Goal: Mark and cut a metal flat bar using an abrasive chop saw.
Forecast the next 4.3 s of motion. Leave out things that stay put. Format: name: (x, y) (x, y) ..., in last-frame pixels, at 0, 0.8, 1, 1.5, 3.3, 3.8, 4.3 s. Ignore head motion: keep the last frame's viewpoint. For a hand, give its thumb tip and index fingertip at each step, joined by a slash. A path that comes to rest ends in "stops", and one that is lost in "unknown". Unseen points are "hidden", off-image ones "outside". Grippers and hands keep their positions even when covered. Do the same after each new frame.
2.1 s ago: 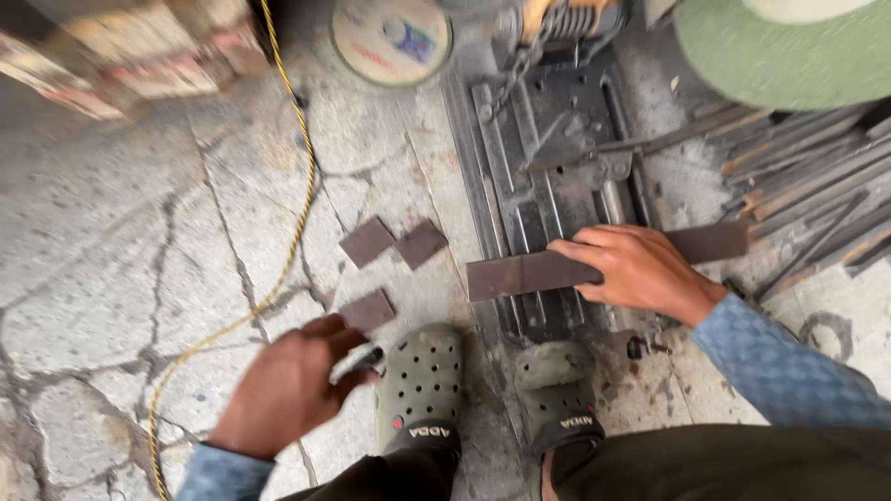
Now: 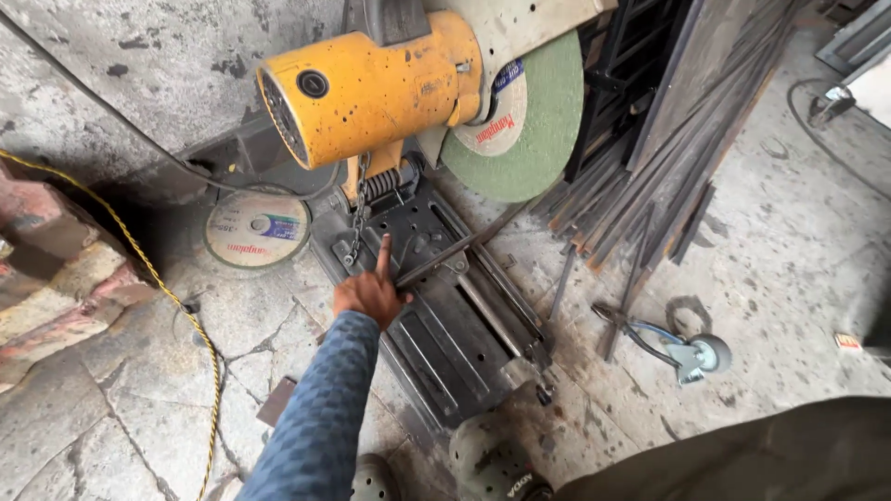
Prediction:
metal flat bar: (459, 246) (434, 266) (426, 267) hidden (439, 260) (426, 268) (426, 265)
yellow abrasive chop saw: (432, 118) (450, 175) (448, 191) (455, 211) hidden (457, 203) (448, 208)
left hand: (414, 296)/(380, 236) (387, 297)/(346, 259) (386, 299)/(343, 266) (352, 299)/(386, 285) (398, 300)/(363, 264) (378, 301)/(364, 303) (370, 303)/(369, 284)

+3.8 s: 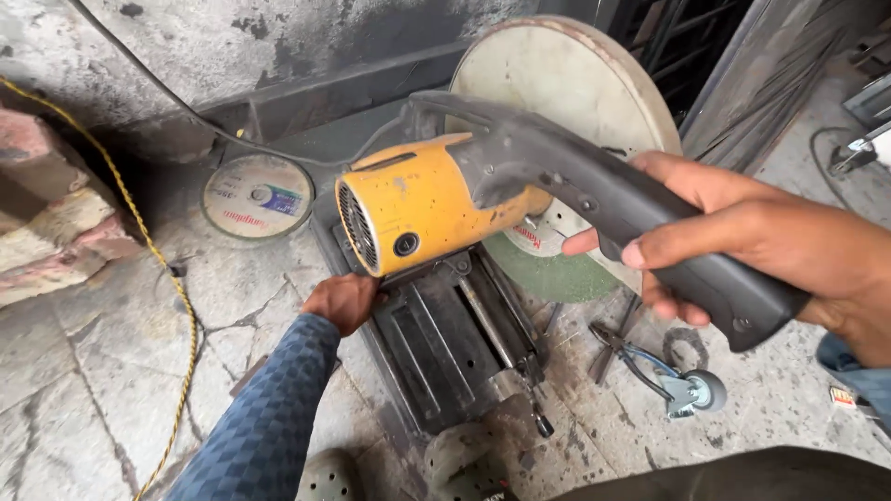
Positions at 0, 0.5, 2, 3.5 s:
left hand: (383, 292)/(369, 292) (376, 293)/(376, 274) (381, 297)/(376, 276) (391, 290)/(380, 282)
right hand: (632, 254)/(603, 201) (598, 249)/(585, 199) (615, 241)/(576, 206) (619, 256)/(584, 203)

